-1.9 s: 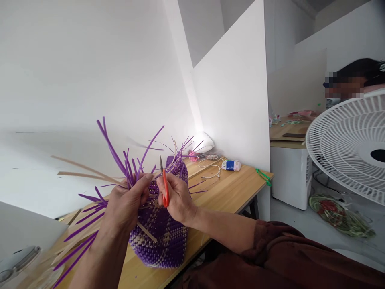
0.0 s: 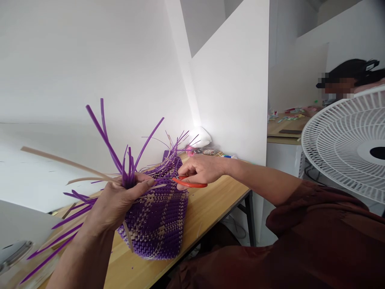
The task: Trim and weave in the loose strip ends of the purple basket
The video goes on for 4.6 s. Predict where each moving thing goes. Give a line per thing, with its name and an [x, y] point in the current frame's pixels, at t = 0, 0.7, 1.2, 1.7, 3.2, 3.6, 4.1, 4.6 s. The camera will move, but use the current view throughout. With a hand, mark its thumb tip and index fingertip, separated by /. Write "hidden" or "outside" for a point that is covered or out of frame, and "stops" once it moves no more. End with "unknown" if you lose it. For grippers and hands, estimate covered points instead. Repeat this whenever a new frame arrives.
orange-handled scissors: [183, 182] [170, 165] [156, 150] [167, 178] [151, 191] [159, 181] [183, 183] [183, 180]
left hand: [154, 180]/[148, 183] [152, 178]/[147, 182] [148, 174]/[148, 175] [141, 168]/[140, 173] [144, 171]/[142, 174] [147, 171]/[145, 173] [152, 178]/[149, 177] [154, 181]/[152, 182]
right hand: [179, 188]/[197, 180] [160, 182]/[167, 174] [134, 161]/[146, 157] [155, 177]/[159, 185] [137, 187]/[144, 198] [152, 178]/[154, 192] [177, 189]/[192, 187] [175, 189]/[195, 182]

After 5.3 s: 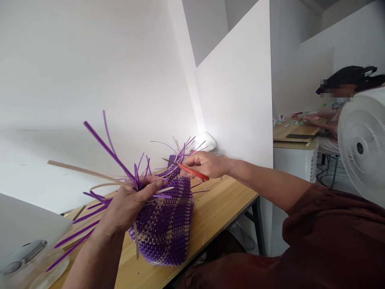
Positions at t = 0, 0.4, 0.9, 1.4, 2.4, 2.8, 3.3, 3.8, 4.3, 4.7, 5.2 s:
orange-handled scissors: [188, 169] [160, 149] [163, 151] [169, 151] [177, 169] [166, 185] [164, 184] [169, 182] [192, 176] [193, 178] [194, 178]
left hand: [163, 182]/[162, 183] [166, 177]/[164, 180] [157, 174]/[158, 169] [153, 169]/[158, 176] [156, 171]/[151, 175] [155, 173]/[151, 179] [155, 173]/[155, 184] [153, 173]/[153, 180] [158, 174]/[155, 178] [161, 179]/[157, 183] [162, 180]/[157, 186]
right hand: [180, 177]/[194, 177] [147, 164]/[150, 158] [148, 165]/[152, 158] [153, 163]/[158, 158] [164, 173]/[167, 176] [153, 183]/[163, 193] [153, 178]/[153, 196] [165, 177]/[167, 191] [185, 181]/[204, 180] [186, 183]/[205, 181] [188, 185]/[207, 175]

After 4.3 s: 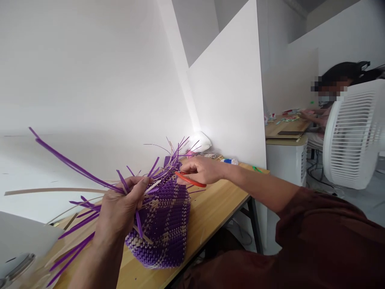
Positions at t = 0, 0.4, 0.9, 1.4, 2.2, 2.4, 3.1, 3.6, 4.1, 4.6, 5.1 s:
orange-handled scissors: [185, 178] [187, 180] [188, 180] [188, 182] [170, 188] [166, 191] [171, 181] [193, 179] [189, 182] [189, 183] [191, 185]
left hand: [151, 178]/[148, 182] [155, 183]/[150, 187] [155, 184]/[151, 190] [154, 186]/[151, 189] [151, 177]/[150, 183] [150, 177]/[150, 185] [150, 177]/[149, 185] [156, 185]/[151, 188] [157, 189]/[153, 193] [157, 192]/[153, 196] [157, 194]/[154, 197]
right hand: [179, 184]/[197, 181] [179, 185]/[199, 182] [182, 188]/[201, 176] [182, 189]/[201, 175] [158, 189]/[170, 197] [153, 190]/[163, 198] [162, 180]/[169, 193] [187, 191]/[200, 183] [185, 194]/[201, 179] [188, 196]/[203, 177] [189, 196]/[204, 180]

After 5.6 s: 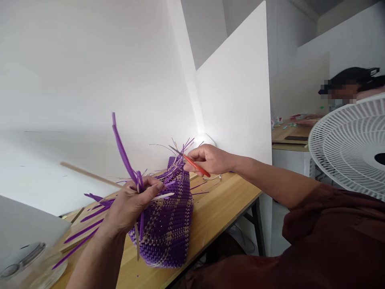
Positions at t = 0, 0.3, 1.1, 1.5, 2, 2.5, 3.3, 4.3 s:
orange-handled scissors: [192, 163] [153, 166] [164, 148] [159, 160] [185, 152] [179, 186] [161, 194] [168, 193]
left hand: [164, 184]/[160, 188] [164, 181]/[164, 181] [158, 171]/[156, 177] [161, 174]/[160, 173] [156, 175]/[154, 178] [152, 174]/[151, 178] [153, 175]/[152, 182] [159, 177]/[156, 183]
right hand: [184, 173]/[195, 172] [148, 185]/[149, 174] [149, 162]/[151, 158] [147, 172]/[154, 170] [171, 156]/[173, 163] [169, 184]/[173, 193] [150, 188]/[154, 199] [158, 192]/[164, 200]

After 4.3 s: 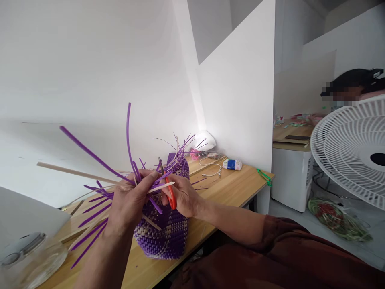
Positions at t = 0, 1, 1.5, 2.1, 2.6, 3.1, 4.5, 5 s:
orange-handled scissors: [169, 188] [191, 180] [189, 178] [189, 179] [186, 165] [156, 156] [155, 150] [146, 164]
left hand: [161, 172]/[157, 177] [161, 179]/[156, 179] [162, 179]/[157, 179] [162, 182]/[157, 182] [161, 182]/[158, 183] [165, 178]/[162, 182] [160, 162]/[161, 171] [165, 166]/[159, 172]
right hand: [159, 186]/[165, 194] [186, 184]/[199, 181] [183, 183]/[201, 173] [183, 187]/[201, 173] [180, 172]/[194, 168] [143, 174]/[146, 162] [146, 162]/[143, 156] [138, 178]/[138, 171]

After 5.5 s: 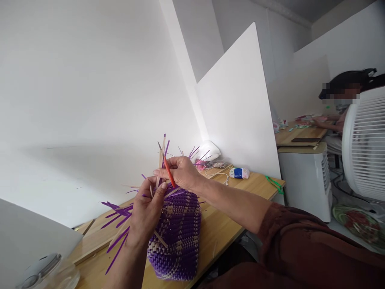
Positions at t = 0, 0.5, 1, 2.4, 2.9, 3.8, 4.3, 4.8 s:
orange-handled scissors: [168, 170] [175, 169] [179, 171] [174, 190] [172, 187] [191, 189] [199, 190] [202, 192]
purple woven basket: [173, 231] [174, 228] [176, 227] [176, 225] [176, 225] [174, 224] stops
left hand: [168, 181]/[165, 183] [167, 179]/[163, 184] [169, 181]/[163, 184] [161, 180]/[152, 188] [162, 180]/[152, 189] [163, 186]/[155, 189] [164, 193]/[159, 191] [164, 194]/[159, 193]
right hand: [151, 178]/[162, 175] [157, 178]/[165, 176] [163, 179]/[168, 178] [164, 186]/[172, 198] [162, 183]/[170, 196] [180, 193]/[193, 196] [193, 198]/[211, 188] [194, 198]/[214, 189]

